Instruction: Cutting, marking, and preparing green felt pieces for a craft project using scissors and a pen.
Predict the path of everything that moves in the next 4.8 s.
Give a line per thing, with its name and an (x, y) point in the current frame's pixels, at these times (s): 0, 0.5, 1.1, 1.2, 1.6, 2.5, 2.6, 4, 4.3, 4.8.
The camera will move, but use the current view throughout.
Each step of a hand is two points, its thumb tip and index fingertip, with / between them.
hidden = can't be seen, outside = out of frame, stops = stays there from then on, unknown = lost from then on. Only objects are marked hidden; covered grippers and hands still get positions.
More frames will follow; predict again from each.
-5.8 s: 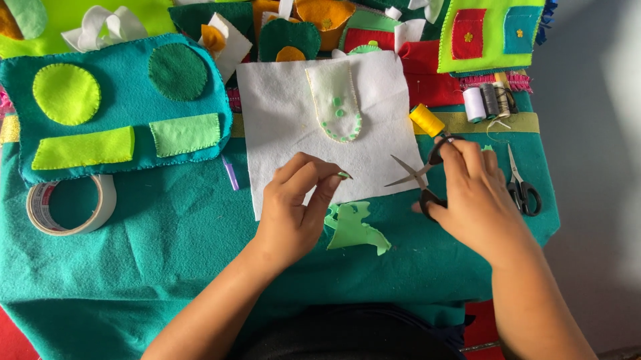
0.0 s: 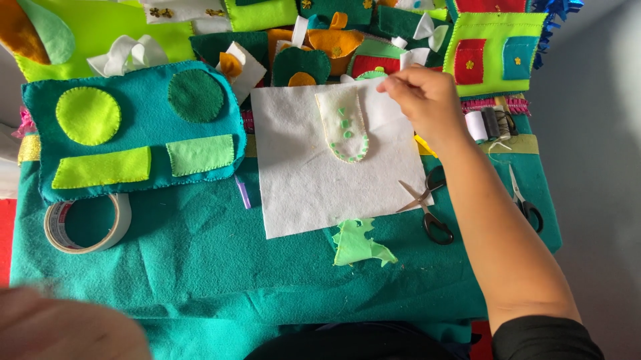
black-handled scissors: (424, 203) (424, 203) (424, 203) (424, 203) (424, 203) (455, 226) (458, 226) (446, 237) stops
large light green felt scrap: (359, 244) (359, 244) (363, 230) (369, 221) (359, 217) (351, 209) (352, 203) (377, 233) (378, 233) (383, 234)
pink pencil: hidden (476, 186) (476, 186) (476, 186) (476, 186) (476, 186) (476, 186) (573, 166) (587, 222) (491, 227)
left hand: (54, 303)/(85, 269) (338, 252)/(319, 221) (358, 243)/(339, 207) (359, 247)/(343, 206) (355, 230)/(362, 225) (349, 226)/(348, 197) (350, 222)/(346, 189) (375, 244)/(372, 225) (368, 238)/(373, 222) (376, 240)/(379, 223)
right hand: (384, 84)/(378, 91) (428, 217)/(431, 218) (378, 240)/(379, 244) (382, 233)/(385, 237) (419, 212)/(421, 214) (463, 245)/(467, 223) (471, 243)/(472, 224) (540, 196)/(556, 190) (542, 188)/(556, 192) (458, 217)/(447, 219)

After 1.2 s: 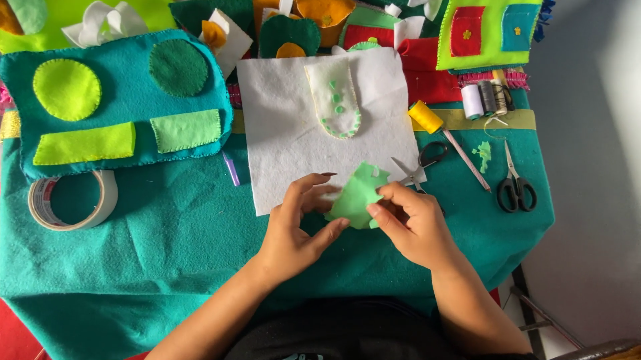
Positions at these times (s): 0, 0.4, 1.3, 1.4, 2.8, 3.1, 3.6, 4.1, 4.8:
black-handled scissors: (417, 174) (417, 174) (445, 201) (448, 201) (434, 211) stops
large light green felt scrap: (358, 196) (348, 192) (339, 182) (340, 177) (367, 208) stops
pink pencil: (466, 159) (466, 159) (466, 159) (466, 159) (567, 137) (575, 191) (479, 199) (517, 195) (437, 186)
left hand: (346, 220)/(330, 179) (343, 204)/(350, 199) (335, 198)/(334, 170) (336, 194)/(332, 161) (363, 218)/(361, 199) (356, 212)/(362, 196) (364, 215)/(368, 198) (364, 211)/(356, 190) (355, 208)/(359, 200)
right hand: (371, 207)/(373, 211) (409, 187)/(411, 189) (454, 220)/(458, 199) (461, 219)/(463, 199) (533, 170)/(549, 164) (533, 159)/(547, 163) (448, 191)/(437, 193) (482, 185)/(476, 175) (417, 178)/(409, 171)

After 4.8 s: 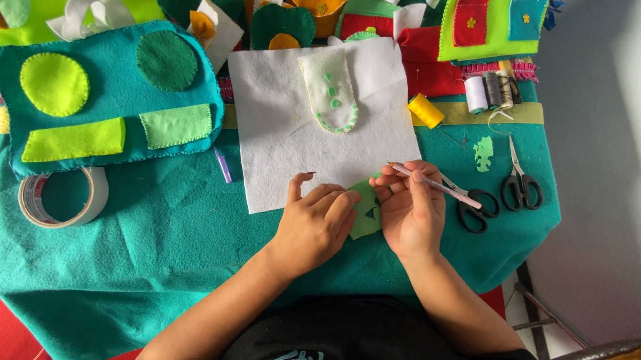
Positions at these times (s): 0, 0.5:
pink pencil: (435, 185) (477, 153)
right hand: (416, 175)/(408, 168) (444, 168)/(433, 181)

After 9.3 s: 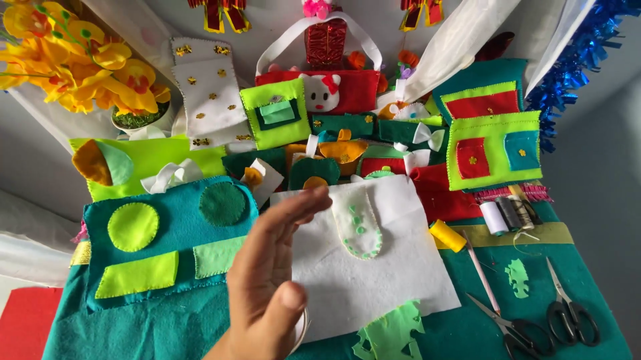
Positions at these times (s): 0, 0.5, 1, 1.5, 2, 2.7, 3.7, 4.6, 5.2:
black-handled scissors: (509, 328) (509, 328) (509, 328) (509, 328) (509, 328) (509, 328) (513, 323) (482, 356) (415, 331)
roll of white tape: (301, 328) (301, 328) (301, 328) (301, 328) (278, 335) (333, 317) (353, 355) (341, 353) (331, 350)
left hand: (295, 284)/(310, 201) (374, 294)/(362, 293) (326, 234)/(337, 228) (321, 228)/(348, 228) (294, 355)/(292, 280) (363, 319)/(348, 252) (365, 346)/(364, 284) outside/(376, 302) outside/(366, 291)

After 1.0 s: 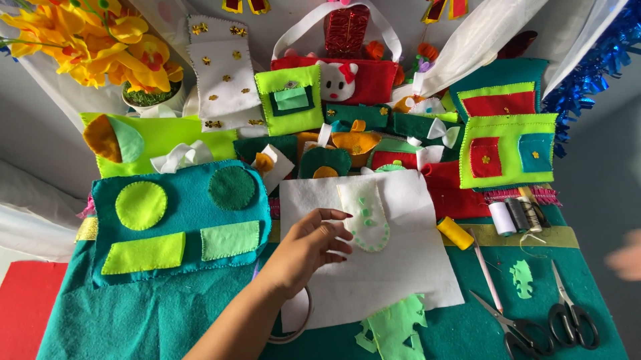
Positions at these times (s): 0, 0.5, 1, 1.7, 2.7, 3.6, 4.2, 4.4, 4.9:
black-handled scissors: (509, 326) (509, 326) (509, 326) (509, 326) (515, 324) (484, 353) (422, 325) stops
roll of white tape: (288, 313) (288, 313) (294, 316) (358, 294) (375, 325) (368, 323) (359, 320) (354, 312) (360, 318)
left hand: (339, 225)/(349, 219) (335, 218)/(361, 220) (300, 341)/(301, 268) (375, 310)/(362, 243) (378, 337)/(376, 276) outside/(390, 294) (354, 352)/(379, 283) (349, 341)/(375, 278) (356, 351)/(372, 292)
right hand: (582, 309)/(549, 259) (386, 262)/(376, 270) (381, 272)/(380, 274) (380, 276)/(376, 266) (517, 349)/(524, 316) outside/(468, 339) (419, 356)/(417, 342) (423, 352)/(418, 336) (415, 349)/(418, 340)

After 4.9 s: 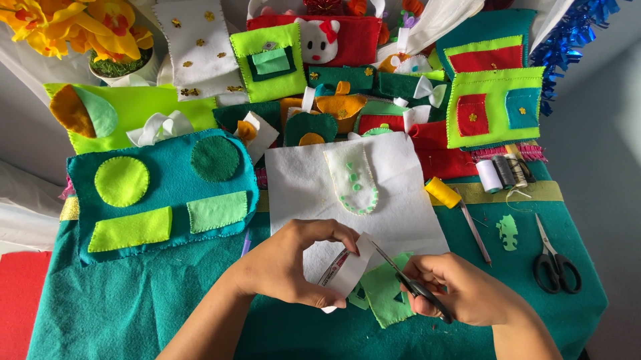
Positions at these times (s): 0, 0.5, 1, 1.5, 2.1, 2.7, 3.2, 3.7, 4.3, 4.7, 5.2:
black-handled scissors: (407, 281) (405, 280) (397, 278) (396, 278) (396, 273) (411, 260) (400, 268) (394, 268) (388, 274) (384, 271) (384, 269)
roll of white tape: (343, 272) (339, 275) (335, 274) (334, 274) (335, 271) (305, 270) (317, 253) (318, 267) stops
small strip of white tape: hidden hidden hidden hidden hidden (382, 225) (370, 252) (363, 256) (358, 222) stops
left hand: (341, 307)/(356, 252) (334, 310)/(363, 260) (331, 309)/(362, 259) (331, 310)/(362, 257) (333, 307)/(361, 257) (314, 292)/(326, 247) (348, 287)/(350, 242) (353, 250)/(358, 245) (341, 227)/(351, 224) (346, 235)/(354, 227) (350, 241)/(357, 224)
right hand: (403, 306)/(405, 298) (400, 303)/(402, 296) (393, 302)/(397, 293) (394, 303)/(400, 293) (394, 294)/(401, 289) (406, 286)/(410, 271) (399, 300)/(399, 263) (399, 294)/(402, 256) (384, 291)/(402, 293) (380, 291)/(402, 297) (378, 288)/(405, 291)

